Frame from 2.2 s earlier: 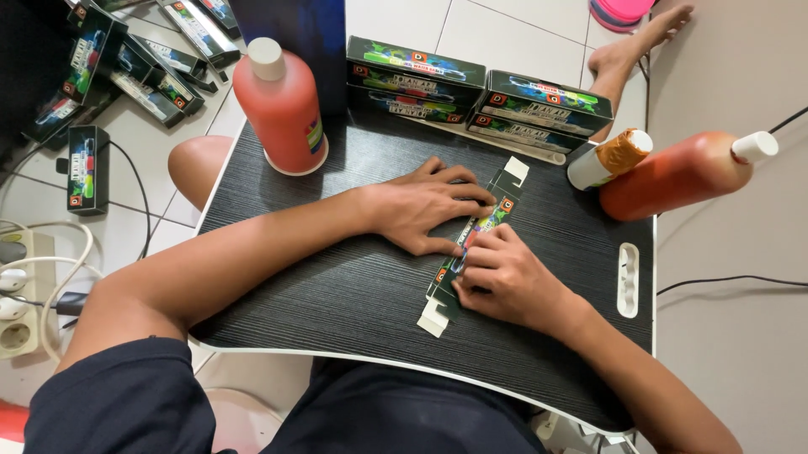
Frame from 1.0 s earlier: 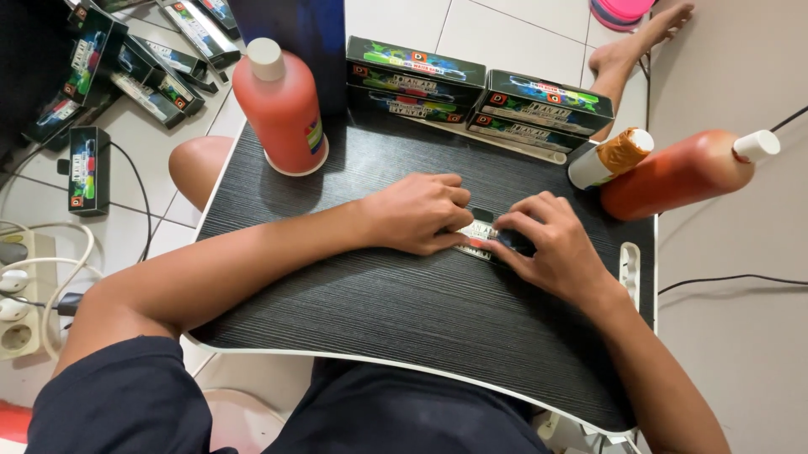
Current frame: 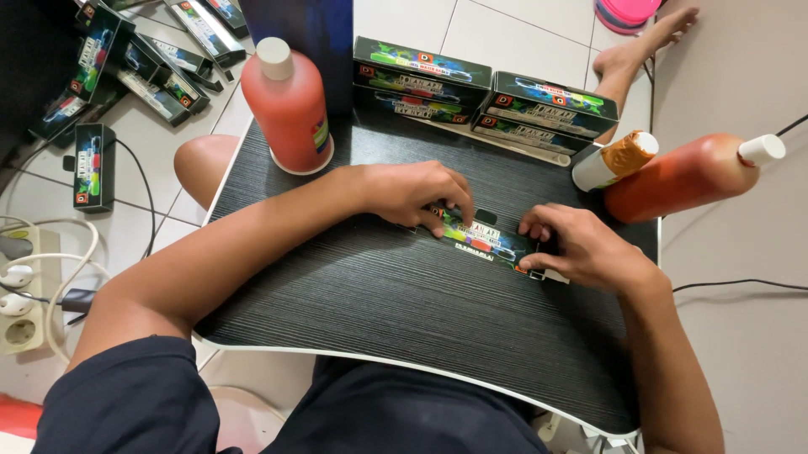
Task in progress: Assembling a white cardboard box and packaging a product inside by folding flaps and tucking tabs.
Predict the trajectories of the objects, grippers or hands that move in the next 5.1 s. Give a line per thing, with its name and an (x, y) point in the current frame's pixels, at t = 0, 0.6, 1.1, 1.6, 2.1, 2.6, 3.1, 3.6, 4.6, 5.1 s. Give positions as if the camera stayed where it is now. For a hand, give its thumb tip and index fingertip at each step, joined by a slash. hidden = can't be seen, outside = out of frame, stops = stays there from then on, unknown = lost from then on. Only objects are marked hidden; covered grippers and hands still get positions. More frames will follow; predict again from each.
printed cardboard box blank with white inside: (484, 240) (482, 236) (496, 240) (490, 233) (484, 238) (481, 232) (488, 222) (494, 206) (494, 216) (490, 214)
left hand: (441, 240)/(463, 226) (418, 223)/(451, 217) (442, 252)/(471, 217) (443, 230)/(459, 201) (443, 216)/(450, 222) (452, 226)/(455, 201) (456, 262)/(470, 192) (456, 260)/(477, 171) (456, 243)/(464, 218) (451, 228)/(461, 228)
right hand: (520, 268)/(528, 235) (541, 271)/(527, 233) (529, 272)/(529, 240) (531, 256)/(540, 252) (521, 243)/(530, 209) (503, 284)/(513, 249) (511, 271)/(510, 241) (512, 270)/(524, 261) (526, 254)/(533, 257) (506, 251)/(505, 245)

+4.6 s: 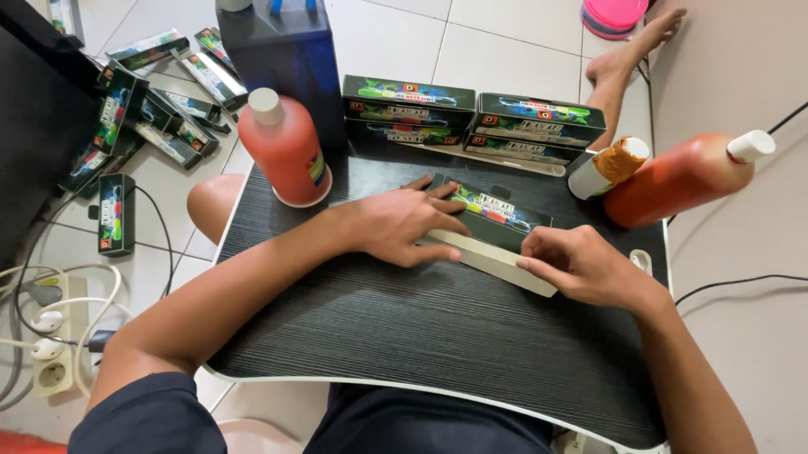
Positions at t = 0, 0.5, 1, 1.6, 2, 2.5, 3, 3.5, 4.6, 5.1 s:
left hand: (455, 260)/(462, 234) (450, 245)/(460, 244) (452, 253)/(440, 250) (424, 236)/(420, 242) (422, 236)/(411, 241) (434, 259)/(444, 238) (454, 276)/(480, 248) (449, 268)/(457, 254) (422, 251)/(438, 233) (430, 246)/(443, 230)
right hand: (524, 266)/(532, 268) (506, 264)/(505, 258) (513, 276)/(522, 281) (539, 279)/(547, 285) (546, 279)/(552, 282) (515, 284)/(549, 279) (490, 255)/(530, 273) (503, 261)/(538, 265) (532, 274)/(527, 264) (528, 286)/(534, 265)

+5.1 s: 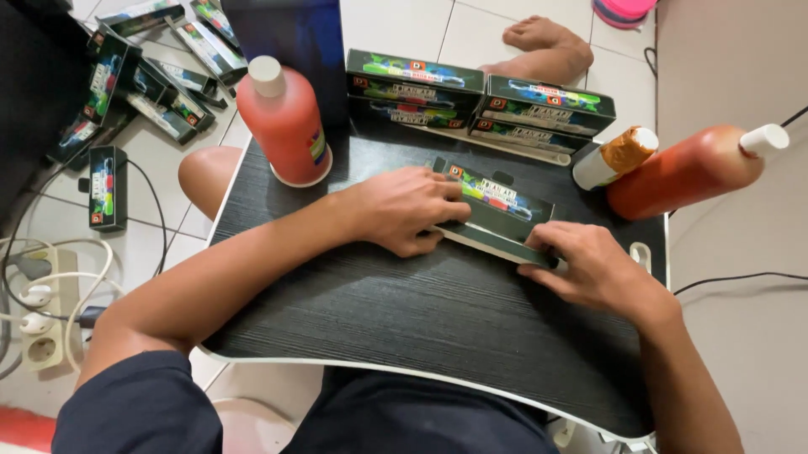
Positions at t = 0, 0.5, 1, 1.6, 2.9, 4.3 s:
left hand: (433, 232)/(448, 215) (444, 207)/(462, 196) (460, 231)/(446, 221) (461, 222)/(465, 232) (426, 227)/(428, 221) (444, 207)/(445, 198)
right hand: (531, 275)/(539, 254) (532, 241)/(533, 218) (523, 253)/(530, 253) (508, 251)/(499, 248) (551, 270)/(543, 257) (552, 250)/(547, 239)

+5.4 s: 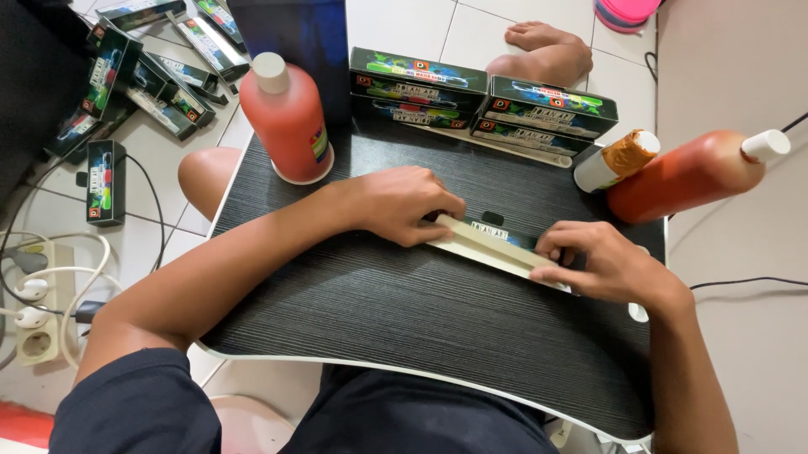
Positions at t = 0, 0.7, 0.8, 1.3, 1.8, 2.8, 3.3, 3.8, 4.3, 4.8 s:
printed cardboard box blank with white inside: (490, 243) (493, 235) (492, 233) (488, 236) (488, 240) (489, 247) (488, 246) (489, 235) (488, 221) (498, 226)
left hand: (440, 231)/(446, 225) (448, 213)/(467, 196) (448, 213)/(466, 196) (461, 214)/(474, 201) (465, 220)/(475, 215) (432, 219)/(422, 220) (436, 271)/(426, 219) (453, 237)/(434, 218) (434, 226)/(472, 189) (442, 229)/(481, 206)
right hand: (532, 279)/(545, 267) (530, 239)/(531, 219) (528, 236)/(529, 220) (511, 235)/(506, 213) (504, 233)/(505, 216) (539, 251)/(545, 251) (525, 299)/(537, 257) (537, 260)/(533, 243) (539, 247)/(535, 239) (519, 257)/(522, 218)

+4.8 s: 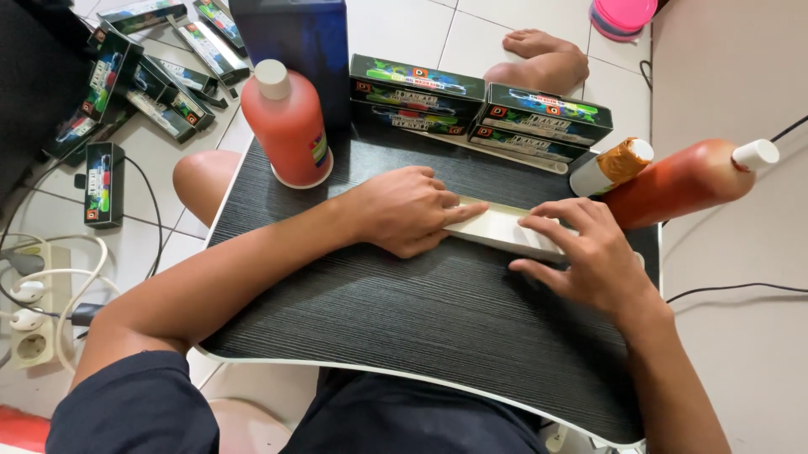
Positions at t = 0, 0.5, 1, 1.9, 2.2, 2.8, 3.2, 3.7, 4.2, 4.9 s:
printed cardboard box blank with white inside: (496, 228) (485, 245) (485, 246) (488, 241) (487, 239) (487, 238) (486, 237) (485, 244) (477, 254) (476, 254)
left hand: (441, 231)/(480, 208) (439, 269)/(463, 240) (450, 246)/(446, 241) (456, 256)/(461, 253) (461, 252)/(464, 244) (457, 254)/(453, 251) (458, 258)/(460, 248) (473, 265)/(465, 253) (472, 301)/(469, 246) (460, 294)/(470, 251)
right hand: (517, 259)/(520, 220) (518, 290)/(511, 265) (508, 295)/(500, 252) (509, 277)/(492, 260) (505, 268)/(493, 255) (498, 273)/(498, 265) (496, 269)/(499, 252) (488, 291)/(493, 291) (472, 306)/(479, 287) (479, 311)/(484, 289)

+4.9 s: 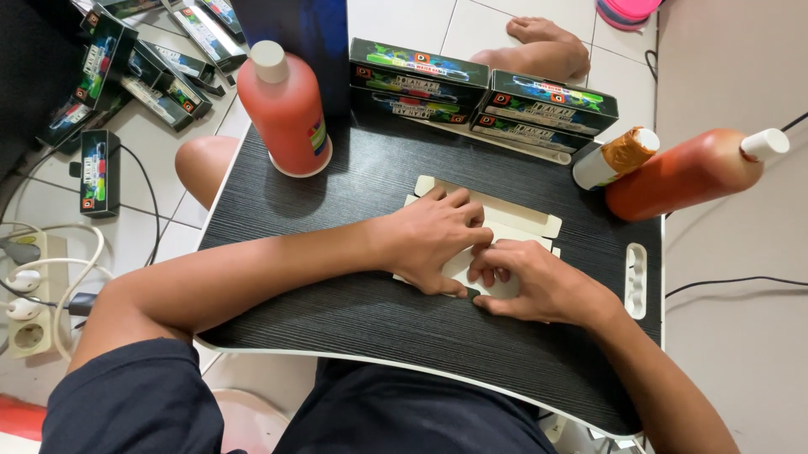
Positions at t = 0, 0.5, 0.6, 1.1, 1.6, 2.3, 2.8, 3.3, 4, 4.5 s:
left hand: (460, 289)/(470, 247) (457, 291)/(470, 248) (456, 291)/(469, 248) (450, 265)/(467, 251) (444, 281)/(492, 189) (461, 239)/(471, 204) (465, 221)/(476, 217) (458, 216)/(460, 224) (423, 212)/(442, 219) (446, 206)/(458, 195)
right hand: (478, 306)/(484, 285) (475, 301)/(483, 285) (478, 301)/(485, 285) (473, 304)/(478, 283) (473, 307)/(481, 255) (523, 232)/(523, 222) (506, 237)/(498, 215) (514, 239)/(509, 243) (544, 254)/(517, 238) (539, 243)/(540, 229)

